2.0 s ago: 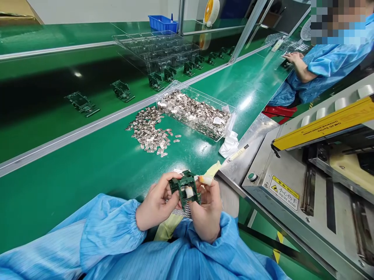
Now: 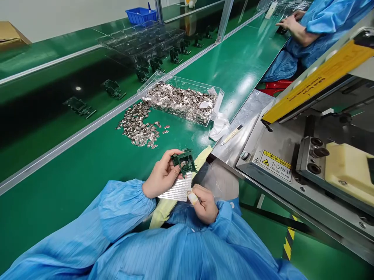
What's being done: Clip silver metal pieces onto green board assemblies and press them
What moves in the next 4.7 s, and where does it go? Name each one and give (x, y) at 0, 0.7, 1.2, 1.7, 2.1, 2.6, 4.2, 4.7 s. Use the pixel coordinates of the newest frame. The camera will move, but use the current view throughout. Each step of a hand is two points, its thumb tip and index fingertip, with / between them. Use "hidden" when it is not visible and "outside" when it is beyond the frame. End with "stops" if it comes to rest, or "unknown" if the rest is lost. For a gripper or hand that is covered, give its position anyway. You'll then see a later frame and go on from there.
green board assembly: (184, 163) (181, 164) (182, 165) (183, 170) (228, 198) outside hidden hidden
green board assembly: (371, 169) (371, 169) (371, 169) (371, 169) (371, 169) outside (135, 107) (74, 115)
left hand: (182, 166)/(182, 153) (178, 168)/(179, 155) (177, 171)/(179, 158) (178, 173)/(179, 161) (224, 204)/(231, 173) outside (131, 123)/(119, 101) (62, 124)/(30, 115)
right hand: (188, 193)/(191, 204) (207, 181)/(201, 179) (185, 170)/(182, 168) (185, 173)/(190, 155) (239, 228)/(253, 183) outside unknown

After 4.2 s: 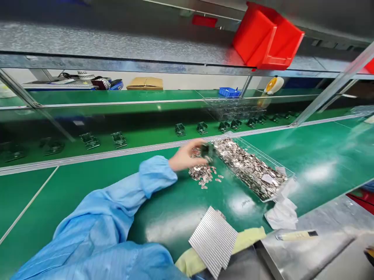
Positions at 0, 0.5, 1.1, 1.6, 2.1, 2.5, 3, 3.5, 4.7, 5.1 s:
green board assembly: (206, 151) (165, 132) stops
green board assembly: (119, 139) (119, 139) (120, 136) (160, 183) (168, 188) (209, 221) (211, 228) (208, 228) (221, 260) (238, 231)
small silver metal piece: hidden hidden hidden (208, 183) (210, 221) (220, 232) hidden hidden hidden hidden
left hand: (205, 165)/(205, 147) (158, 137)/(150, 127) (131, 136)/(120, 132) (164, 196)/(160, 170) (170, 197)/(170, 178) (214, 239)/(210, 210) (210, 236)/(214, 217) (207, 230)/(209, 217) (219, 262)/(222, 242) (237, 235)/(233, 216)

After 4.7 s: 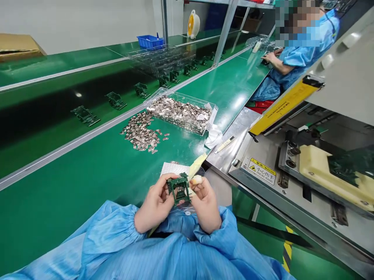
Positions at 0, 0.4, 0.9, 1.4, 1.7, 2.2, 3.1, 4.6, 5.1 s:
green board assembly: (346, 167) (346, 167) (346, 167) (346, 167) (346, 167) (346, 167) (346, 167) (236, 181) (141, 146)
green board assembly: (179, 189) (184, 164) (185, 164) (179, 162) (180, 162) (182, 163) (216, 194) (364, 180) hidden
left hand: (178, 191)/(177, 179) (185, 167)/(181, 156) (185, 168)/(182, 156) (181, 165)/(177, 156) (180, 166)/(179, 156) (179, 168)/(180, 157) (211, 199)/(221, 178) (234, 194)/(245, 174) unknown
right hand: (187, 188)/(192, 184) (184, 191)/(184, 199) (187, 195)/(188, 203) (201, 191)/(203, 197) (202, 176)/(200, 173) (184, 167)/(184, 168) (221, 222)/(224, 174) unknown

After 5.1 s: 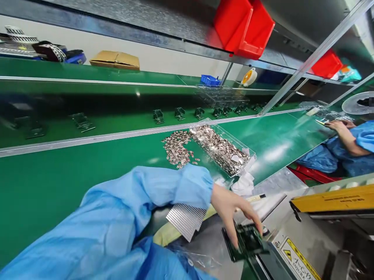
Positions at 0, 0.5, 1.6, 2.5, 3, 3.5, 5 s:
green board assembly: (174, 163) (133, 116) (150, 117) stops
green board assembly: (82, 122) (82, 122) (101, 122) (197, 197) (196, 201) (194, 202) (205, 197)
small silver metal piece: hidden hidden (210, 189) (200, 204) hidden hidden hidden

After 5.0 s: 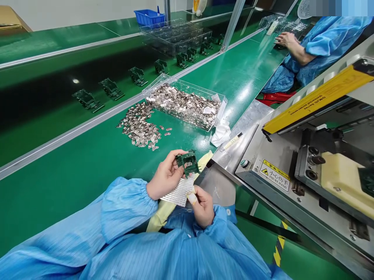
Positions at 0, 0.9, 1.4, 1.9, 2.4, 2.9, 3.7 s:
green board assembly: (369, 184) (369, 184) (369, 184) (369, 184) (369, 184) (369, 184) (244, 179)
green board assembly: (188, 163) (192, 167) (193, 167) (195, 169) (195, 171) (231, 201) (345, 182)
left hand: (187, 167)/(186, 155) (183, 168)/(184, 156) (183, 169)/(183, 156) (182, 171)/(184, 158) (182, 172)/(185, 161) (239, 215)/(252, 183) (270, 196)/(262, 166)
right hand: (189, 193)/(188, 202) (211, 185)/(205, 180) (200, 177)/(196, 175) (190, 172)/(186, 170) (186, 172)/(192, 158) (259, 248)/(269, 192) outside

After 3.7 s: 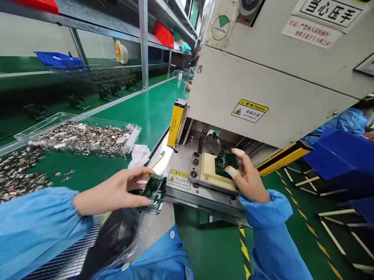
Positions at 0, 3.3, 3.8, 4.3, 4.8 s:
green board assembly: (153, 192) hidden hidden hidden outside
green board assembly: (227, 163) (225, 137) (225, 137) hidden hidden

